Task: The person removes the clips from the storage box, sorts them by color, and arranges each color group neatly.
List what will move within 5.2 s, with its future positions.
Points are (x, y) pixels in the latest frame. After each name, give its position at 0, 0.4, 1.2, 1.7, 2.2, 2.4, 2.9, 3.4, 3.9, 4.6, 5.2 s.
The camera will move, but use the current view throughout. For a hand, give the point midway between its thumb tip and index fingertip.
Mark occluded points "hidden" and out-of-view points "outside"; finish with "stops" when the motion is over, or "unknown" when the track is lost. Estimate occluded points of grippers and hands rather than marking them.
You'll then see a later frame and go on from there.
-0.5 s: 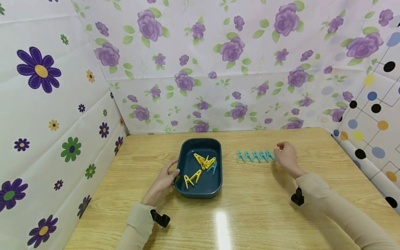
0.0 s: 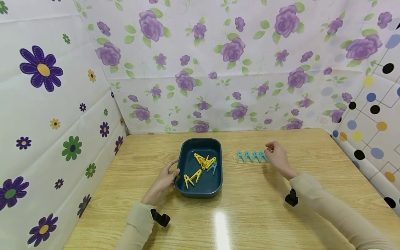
blue clothespin: (213, 167) (213, 167) (213, 167) (213, 167) (213, 167) (213, 167) (213, 167) (213, 167) (213, 167) (209, 169) (205, 171)
right hand: (263, 147) (254, 148) (237, 148) (232, 149) (228, 149) (226, 149) (218, 150) (209, 154) (205, 160) (206, 171) (202, 172)

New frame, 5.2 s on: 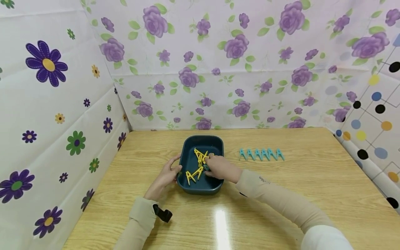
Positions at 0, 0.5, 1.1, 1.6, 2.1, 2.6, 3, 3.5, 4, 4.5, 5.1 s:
blue clothespin: (207, 168) (206, 170) (201, 163) (209, 153) (224, 149) (236, 148) (241, 151) (250, 152) (261, 150) (271, 149) (285, 148)
right hand: (204, 169) (206, 171) (201, 163) (208, 155) (222, 150) (233, 150) (238, 153) (247, 154) (258, 152) (267, 150) (280, 150)

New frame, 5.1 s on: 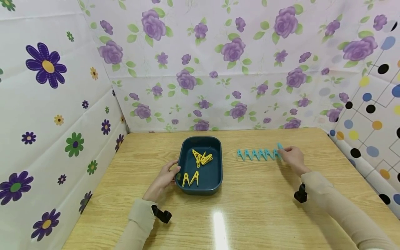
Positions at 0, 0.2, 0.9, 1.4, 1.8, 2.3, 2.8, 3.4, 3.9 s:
right hand: (276, 149) (277, 151) (279, 152) (265, 144) (242, 152) (221, 162) (208, 151) (207, 154) (206, 156)

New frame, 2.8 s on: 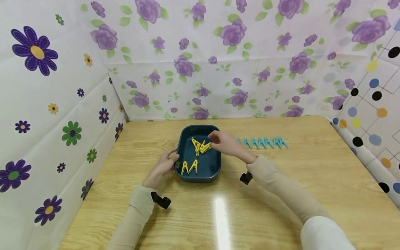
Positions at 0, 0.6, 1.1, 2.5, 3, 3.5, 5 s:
yellow clothespin: (206, 148) (206, 148) (205, 150) (203, 153) (202, 153) (200, 151) (225, 143)
right hand: (207, 141) (206, 144) (205, 146) (203, 151) (202, 152) (200, 152) (223, 146)

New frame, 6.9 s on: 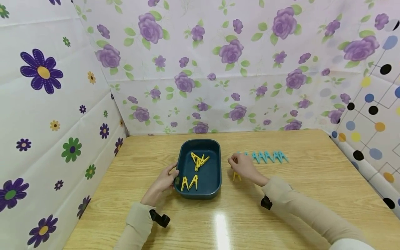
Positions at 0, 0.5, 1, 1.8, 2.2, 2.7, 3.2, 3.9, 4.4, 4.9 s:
yellow clothespin: (203, 160) (203, 160) (203, 160) (203, 160) (203, 161) (204, 162) (200, 160) (206, 158) (216, 158) (226, 158)
right hand: (226, 160) (223, 158) (215, 154) (203, 152) (202, 155) (204, 159) (201, 160) (207, 160) (215, 160) (224, 161)

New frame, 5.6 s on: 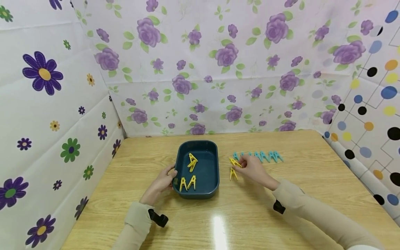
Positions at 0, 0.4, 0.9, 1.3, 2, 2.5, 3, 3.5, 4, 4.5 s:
yellow clothespin: (235, 162) (242, 166) (242, 170) (242, 172) (240, 174) (240, 174) (240, 174) (240, 174) hidden hidden
right hand: (233, 166) (239, 168) (241, 175) (240, 172) (239, 167) (233, 162) (225, 159) (217, 156) (209, 156) (201, 159)

